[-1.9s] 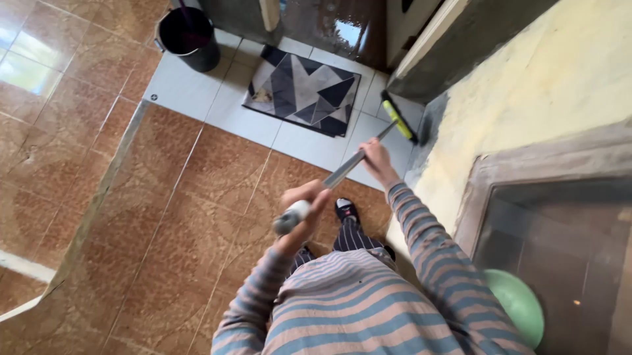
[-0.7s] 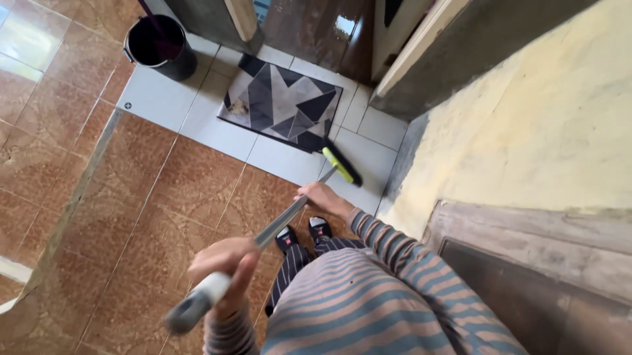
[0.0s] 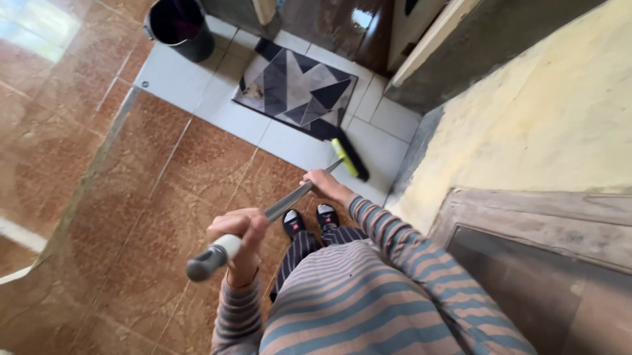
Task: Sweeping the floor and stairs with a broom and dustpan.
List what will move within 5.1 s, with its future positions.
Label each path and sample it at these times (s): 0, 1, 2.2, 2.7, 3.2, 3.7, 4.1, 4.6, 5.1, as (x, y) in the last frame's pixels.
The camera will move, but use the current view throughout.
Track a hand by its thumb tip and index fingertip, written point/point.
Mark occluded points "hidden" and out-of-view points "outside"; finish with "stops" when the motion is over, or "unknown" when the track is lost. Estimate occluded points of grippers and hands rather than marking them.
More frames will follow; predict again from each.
gray-handled broom with lime green head: (298, 193) (243, 202) (154, 171) (94, 186) (129, 162) (50, 124) (119, 95) (77, 118) (117, 91)
left hand: (262, 217)/(248, 242) (203, 333)/(190, 335) outside outside outside outside outside outside outside
right hand: (299, 183)/(307, 186) (244, 190)/(256, 193) (193, 164)/(205, 169) (140, 179)/(150, 179) (177, 156)/(185, 158) (106, 136)/(118, 139) (168, 103)/(167, 102) (129, 132)/(139, 132) (161, 90)/(161, 89)

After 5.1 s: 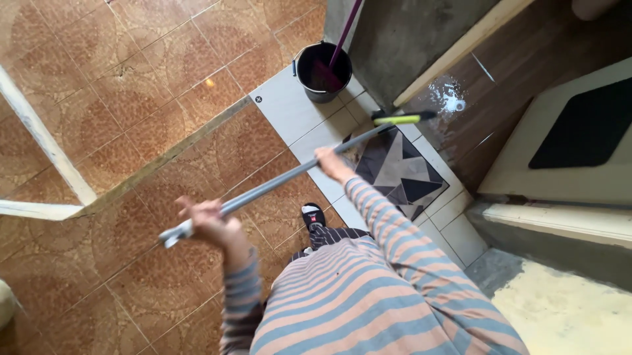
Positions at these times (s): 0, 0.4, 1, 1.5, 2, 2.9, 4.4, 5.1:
gray-handled broom with lime green head: (304, 168) (286, 174) (284, 182) (253, 197) (203, 232) (195, 240) (371, 322) outside
left hand: (178, 198)/(197, 215) (117, 261)/(157, 258) (158, 244)/(172, 261) (162, 239)/(154, 253) outside outside (332, 348)/(326, 352) outside
right hand: (317, 155)/(317, 155) (295, 168)/(300, 169) (287, 176)/(296, 176) (262, 185)/(272, 188) (235, 219)/(240, 221) (217, 203)/(229, 211) (379, 292)/(381, 296) (259, 337)/(261, 344)

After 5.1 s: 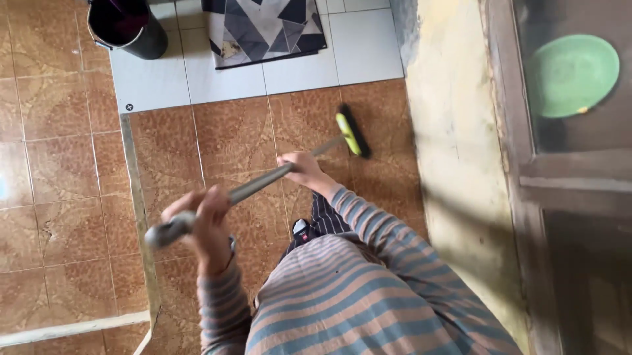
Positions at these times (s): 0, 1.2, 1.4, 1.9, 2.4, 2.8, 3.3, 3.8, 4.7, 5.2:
gray-handled broom with lime green head: (281, 172) (273, 267) (291, 275) (323, 226) (117, 283) (157, 249) (45, 297) (71, 268) outside (64, 138)
left hand: (210, 192)/(214, 212) outside outside (266, 244)/(272, 258) outside (2, 302)/(14, 327) outside outside outside outside
right hand: (277, 162)/(288, 167) (260, 237)/(273, 235) (292, 246)/(302, 241) (336, 211)/(337, 210) (146, 247)/(156, 244) (196, 228)/(192, 224) (79, 261)/(94, 257) (128, 227)/(140, 223) outside/(18, 185) (119, 132)/(131, 133)

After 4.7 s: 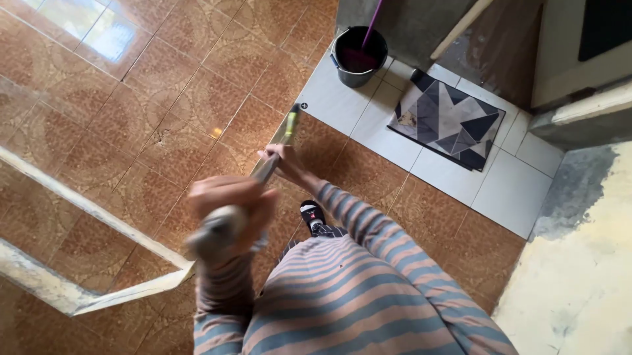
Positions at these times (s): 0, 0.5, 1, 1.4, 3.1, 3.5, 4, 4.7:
gray-handled broom with lime green head: (269, 166) (332, 160) (226, 140) (299, 177) (168, 252) (236, 256) (185, 238) (185, 285)
left hand: (266, 198)/(260, 194) (280, 156)/(280, 162) (188, 158)/(178, 166) (222, 174)/(226, 175) outside (112, 284)/(115, 285) (96, 291)/(103, 292) (65, 312)/(75, 309)
right hand: (260, 153)/(268, 161) (336, 157)/(343, 164) (226, 138)/(237, 144) (313, 180)/(319, 184) (188, 211)/(197, 221) (257, 236)/(264, 240) (212, 211)/(220, 214) (218, 259)/(226, 268)

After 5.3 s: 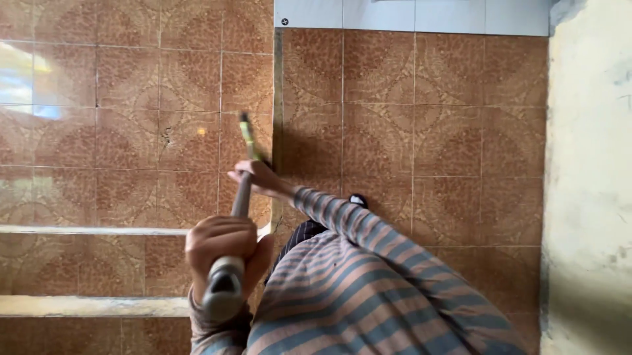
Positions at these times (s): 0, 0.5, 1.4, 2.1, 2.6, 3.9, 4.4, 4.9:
gray-handled broom with lime green head: (244, 187) (360, 177) (598, 141) (618, 79) outside (591, 270) (584, 249) (573, 265)
left hand: (254, 258)/(244, 266) (298, 224)/(283, 227) (626, 141)/(594, 157) (619, 84)/(619, 95) outside outside (604, 257)/(598, 265) outside
right hand: (232, 176)/(242, 182) (347, 168)/(354, 175) (548, 135)/(555, 143) (590, 78)/(594, 85) (601, 161)/(597, 164) (504, 234)/(504, 237) (551, 235)/(554, 240) (480, 232)/(485, 233)

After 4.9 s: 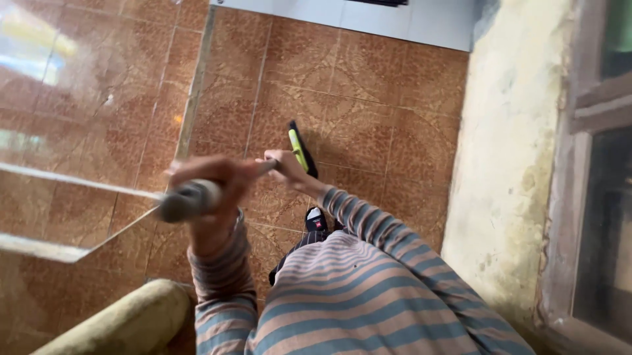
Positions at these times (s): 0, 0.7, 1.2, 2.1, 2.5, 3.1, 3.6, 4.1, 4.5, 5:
gray-handled broom with lime green head: (267, 167) (270, 187) (206, 178) (195, 99) (169, 78) (149, 65) (35, 41) (233, 49) (163, 3) outside
left hand: (191, 154)/(194, 147) (202, 173)/(199, 194) (187, 229)/(177, 248) (153, 71)/(153, 88) (90, 60)/(73, 78) (59, 15)/(51, 16) outside (168, 26)/(163, 37) outside outside
right hand: (264, 164)/(270, 168) (281, 191)/(284, 189) (208, 167)/(222, 169) (209, 116)/(220, 114) (187, 92)/(196, 97) (181, 85)/(189, 92) (88, 71)/(105, 78) (259, 56)/(268, 69) (196, 30)/(197, 32) outside

